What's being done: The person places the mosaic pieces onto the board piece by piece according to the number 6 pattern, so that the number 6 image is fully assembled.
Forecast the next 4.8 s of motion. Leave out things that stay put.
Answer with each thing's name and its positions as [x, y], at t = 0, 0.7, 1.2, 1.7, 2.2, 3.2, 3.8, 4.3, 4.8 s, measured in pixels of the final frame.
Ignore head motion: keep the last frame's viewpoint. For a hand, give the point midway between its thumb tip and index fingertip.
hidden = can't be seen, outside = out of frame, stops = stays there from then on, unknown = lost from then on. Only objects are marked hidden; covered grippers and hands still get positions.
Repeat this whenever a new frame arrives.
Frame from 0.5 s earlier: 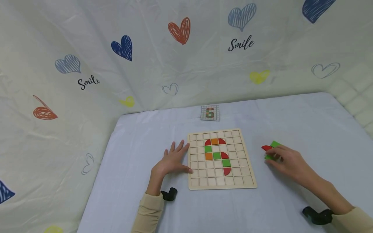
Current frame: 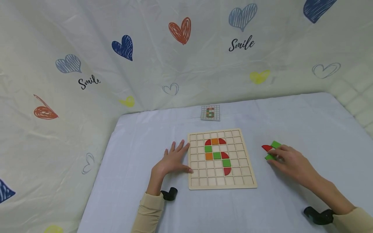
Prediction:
green square mosaic tile: [269, 157] [267, 159] [260, 160] [249, 161] [237, 164] [220, 170] stops
right hand: [274, 161] [271, 159] [265, 161] [256, 163] [243, 166] [225, 172] [225, 174] [227, 172] [241, 163]

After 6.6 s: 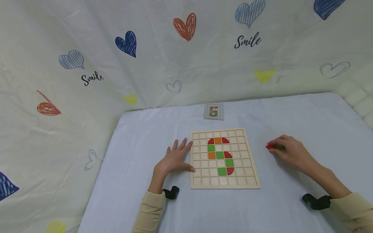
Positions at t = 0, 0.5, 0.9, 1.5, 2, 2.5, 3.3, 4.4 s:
red quarter-circle mosaic tile: [270, 148] [268, 148] [267, 149] [255, 150] [244, 153] [232, 157] [218, 168] [214, 171]
right hand: [276, 150] [273, 150] [270, 149] [259, 153] [246, 156] [235, 159] [220, 169] [216, 172]

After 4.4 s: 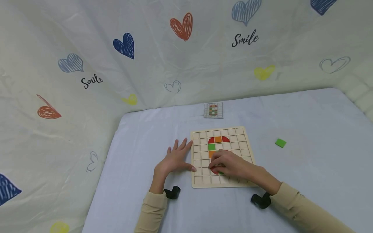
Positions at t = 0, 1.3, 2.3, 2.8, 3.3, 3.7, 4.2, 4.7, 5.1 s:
green square mosaic tile: [280, 142] [280, 142] [280, 141] [280, 140] [280, 142] [276, 145] [268, 147] [260, 147] [255, 148]
right hand: [216, 171] [218, 171] [267, 148] [284, 141] [283, 143] [281, 142] [274, 145] [268, 147] [263, 148]

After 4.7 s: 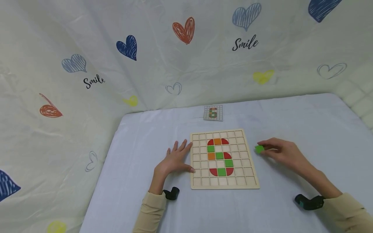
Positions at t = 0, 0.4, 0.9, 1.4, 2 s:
green square mosaic tile: [259, 149] [254, 150] [247, 153] [239, 155] [224, 160]
right hand: [266, 149] [262, 150] [253, 155] [245, 158] [229, 162]

